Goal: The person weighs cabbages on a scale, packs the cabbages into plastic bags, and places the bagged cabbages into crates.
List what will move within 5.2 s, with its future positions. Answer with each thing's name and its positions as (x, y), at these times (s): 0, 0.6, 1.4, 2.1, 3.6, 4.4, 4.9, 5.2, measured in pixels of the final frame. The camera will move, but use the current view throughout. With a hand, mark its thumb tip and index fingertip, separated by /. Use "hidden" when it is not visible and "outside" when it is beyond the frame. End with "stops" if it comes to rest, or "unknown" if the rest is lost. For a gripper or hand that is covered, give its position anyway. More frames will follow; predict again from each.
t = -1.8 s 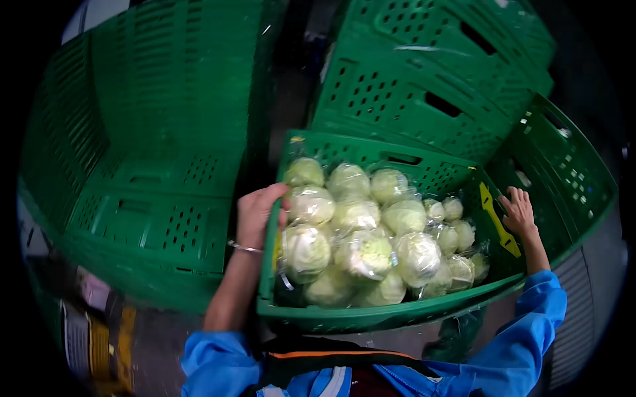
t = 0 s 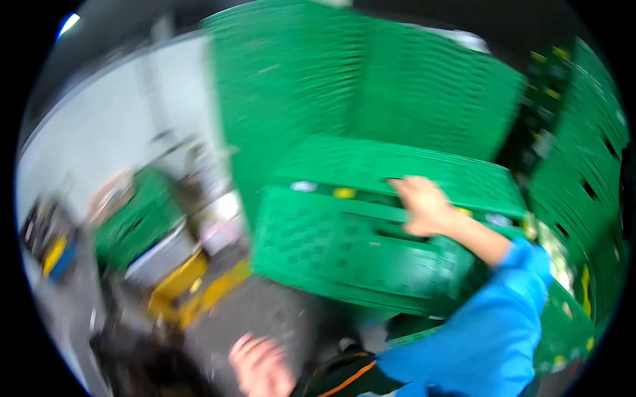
green folding crate: (383, 228) hidden (47, 297) (52, 283) hidden hidden hidden hidden
left hand: (280, 360)/(277, 346) (128, 370)/(109, 357) unknown
right hand: (407, 221)/(394, 185) (113, 357)/(85, 329) (52, 252)/(53, 248) (65, 285)/(66, 282) unknown

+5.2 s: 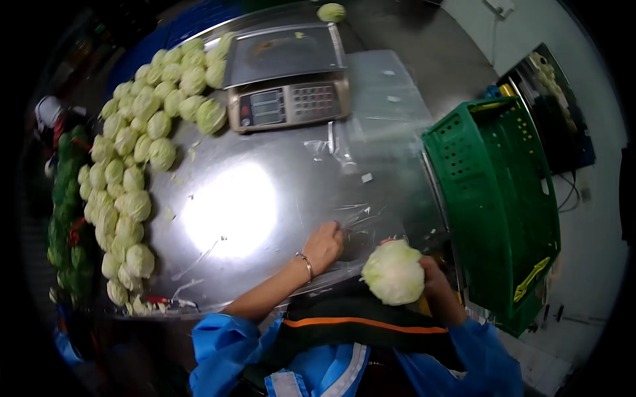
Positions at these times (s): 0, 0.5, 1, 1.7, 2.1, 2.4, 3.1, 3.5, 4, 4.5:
pale green cabbage: (394, 272) (273, 235) (238, 229) (238, 229) (238, 229) (238, 229) (251, 196) (330, 191) (317, 217) (324, 215)
pale green cabbage: (162, 154) (162, 154) (162, 155) (250, 262) (252, 270) (246, 264) (195, 210) (277, 198) (275, 235) (277, 225)
clear plastic bag: (373, 198) (246, 231) (162, 232) (205, 254) (230, 258) (224, 255) (201, 211) (296, 195) (279, 249) (275, 238)
left hand: (339, 238)/(340, 230) (253, 275)/(232, 244) (194, 271)/(175, 239) (225, 294)/(209, 263) (241, 299)/(216, 294) (221, 292)/(204, 284) (95, 231)/(113, 215) (207, 187)/(221, 185) (225, 252)/(230, 251) (201, 242)/(216, 247)
right hand: (422, 258)/(387, 249) (260, 267)/(257, 245) (152, 174)/(142, 146) (239, 273)/(246, 251) (245, 263)/(252, 231) (242, 242)/(249, 249) (272, 185)/(302, 239) (375, 167)/(376, 203) (292, 280)/(306, 296) (410, 216)/(420, 254)

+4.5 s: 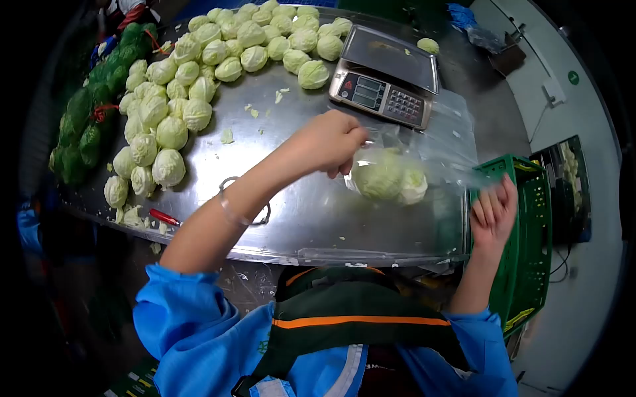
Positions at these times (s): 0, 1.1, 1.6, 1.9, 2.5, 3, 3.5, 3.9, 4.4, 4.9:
pale green cabbage: (410, 185) (391, 213) (391, 213) (391, 213) (377, 230) (354, 200) (344, 200) (339, 211) (334, 213) (329, 210)
pale green cabbage: (378, 174) (355, 210) (355, 210) (355, 210) (345, 215) (315, 200) (307, 211) (300, 218) (296, 224) (293, 223)
clear plastic bag: (402, 171) (358, 225) (357, 224) (366, 223) (370, 207) (334, 195) (327, 201) (318, 212) (313, 214) (308, 218)
left hand: (367, 136)/(362, 152) (309, 221)/(308, 231) (275, 219)/(276, 210) (323, 224)/(328, 212) (313, 163)/(318, 165) (265, 169)/(272, 174) (264, 180)/(269, 183) (261, 192)/(265, 196) (251, 202)/(255, 204) (251, 205)/(254, 206)
right hand: (504, 178)/(505, 204) (300, 240)/(307, 235) (444, 321)/(450, 305) (388, 256)/(394, 246) (430, 206)/(425, 205) (383, 192)/(379, 190) (390, 198)/(391, 191) (368, 201)/(367, 196) (366, 204)/(361, 197) (344, 229)/(345, 217)

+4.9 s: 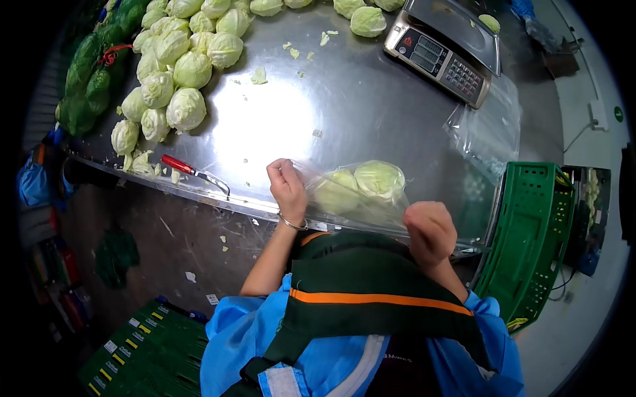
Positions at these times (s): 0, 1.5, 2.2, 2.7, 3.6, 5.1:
pale green cabbage: (379, 183) (378, 195) (430, 194) (573, 225) (543, 209) (543, 209)
pale green cabbage: (336, 192) (338, 200) (423, 149) (593, 225) (550, 194) (550, 194)
clear plastic bag: (356, 191) (358, 192) (432, 171) (584, 225) (546, 202) (546, 202)
pale green cabbage: (225, 50) (225, 50) (225, 50) (225, 50) (225, 50) (358, 189)
clear plastic bag: hidden hidden hidden (524, 126) (508, 166) (283, 123)
left hand: (286, 162)/(288, 163) (327, 174)/(329, 151) (431, 137)/(404, 131) (499, 149)/(503, 142) (467, 171)/(471, 166) (315, 172)/(316, 160)
right hand: (404, 218)/(412, 208) (401, 212)/(377, 180) (458, 194)/(430, 185) (577, 241)/(573, 225) (558, 218)/(553, 217) (368, 168)/(351, 173)

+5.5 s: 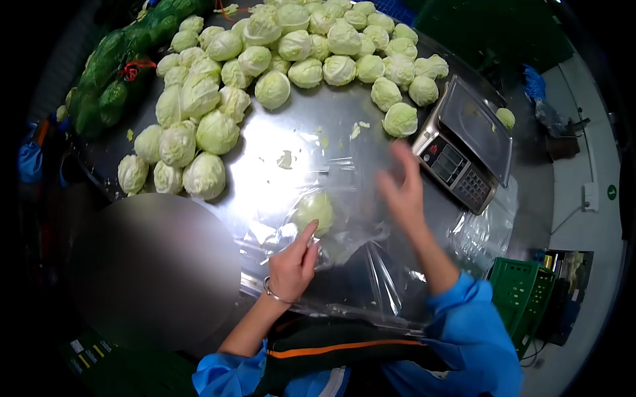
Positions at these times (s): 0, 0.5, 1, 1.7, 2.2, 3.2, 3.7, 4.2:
pale green cabbage: (314, 212) (314, 212) (314, 212) (432, 272) (473, 296) stops
pale green cabbage: (399, 120) (409, 159) (321, 258) (413, 277) (463, 287) (451, 291) (446, 289) (446, 289)
clear plastic bag: (323, 208) (301, 206) (320, 234) (449, 292) (483, 300) (473, 307) (463, 307) (452, 302)
left hand: (314, 246)/(315, 228) (322, 261)/(327, 234) (309, 294)/(303, 265) (407, 336)/(464, 290) (472, 287)/(491, 274) (453, 287)/(447, 280) (439, 298)/(428, 303) (420, 269)/(413, 268)
right hand: (372, 184)/(392, 149) (417, 167)/(412, 142) (328, 280)/(347, 255) (506, 284)/(496, 287) (506, 308)/(506, 309) (501, 322)/(503, 318) (432, 314)/(434, 309) (443, 382)/(447, 373)

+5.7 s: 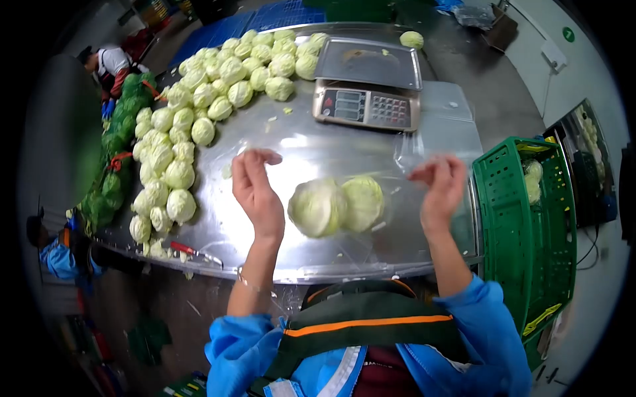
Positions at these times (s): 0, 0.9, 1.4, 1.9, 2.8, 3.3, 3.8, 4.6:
pale green cabbage: (533, 171) (533, 171) (533, 171) (533, 171) (541, 169) (540, 181) (539, 193) hidden
pale green cabbage: (362, 203) (329, 224) (330, 207) (520, 141) (549, 173) (550, 162) (538, 167) (553, 161)
pale green cabbage: (318, 207) (307, 243) (303, 230) (488, 116) (536, 176) (537, 166) (525, 169) (539, 164)
clear plastic bag: (343, 197) (315, 231) (316, 217) (505, 117) (545, 173) (546, 163) (532, 166) (549, 161)
left hand: (250, 168)/(263, 163) (287, 236)/(279, 222) (295, 200)/(301, 210) (504, 138)/(504, 70) (537, 181)/(545, 163) (544, 171)/(546, 151) (482, 162)/(489, 152) (543, 166)/(553, 163)
right hand: (441, 161)/(437, 162) (356, 222)/(360, 230) (343, 199)/(332, 190) (525, 147)/(506, 136) (534, 176)/(556, 171) (545, 175)/(558, 162) (537, 177)/(548, 166) (542, 175)/(559, 169)

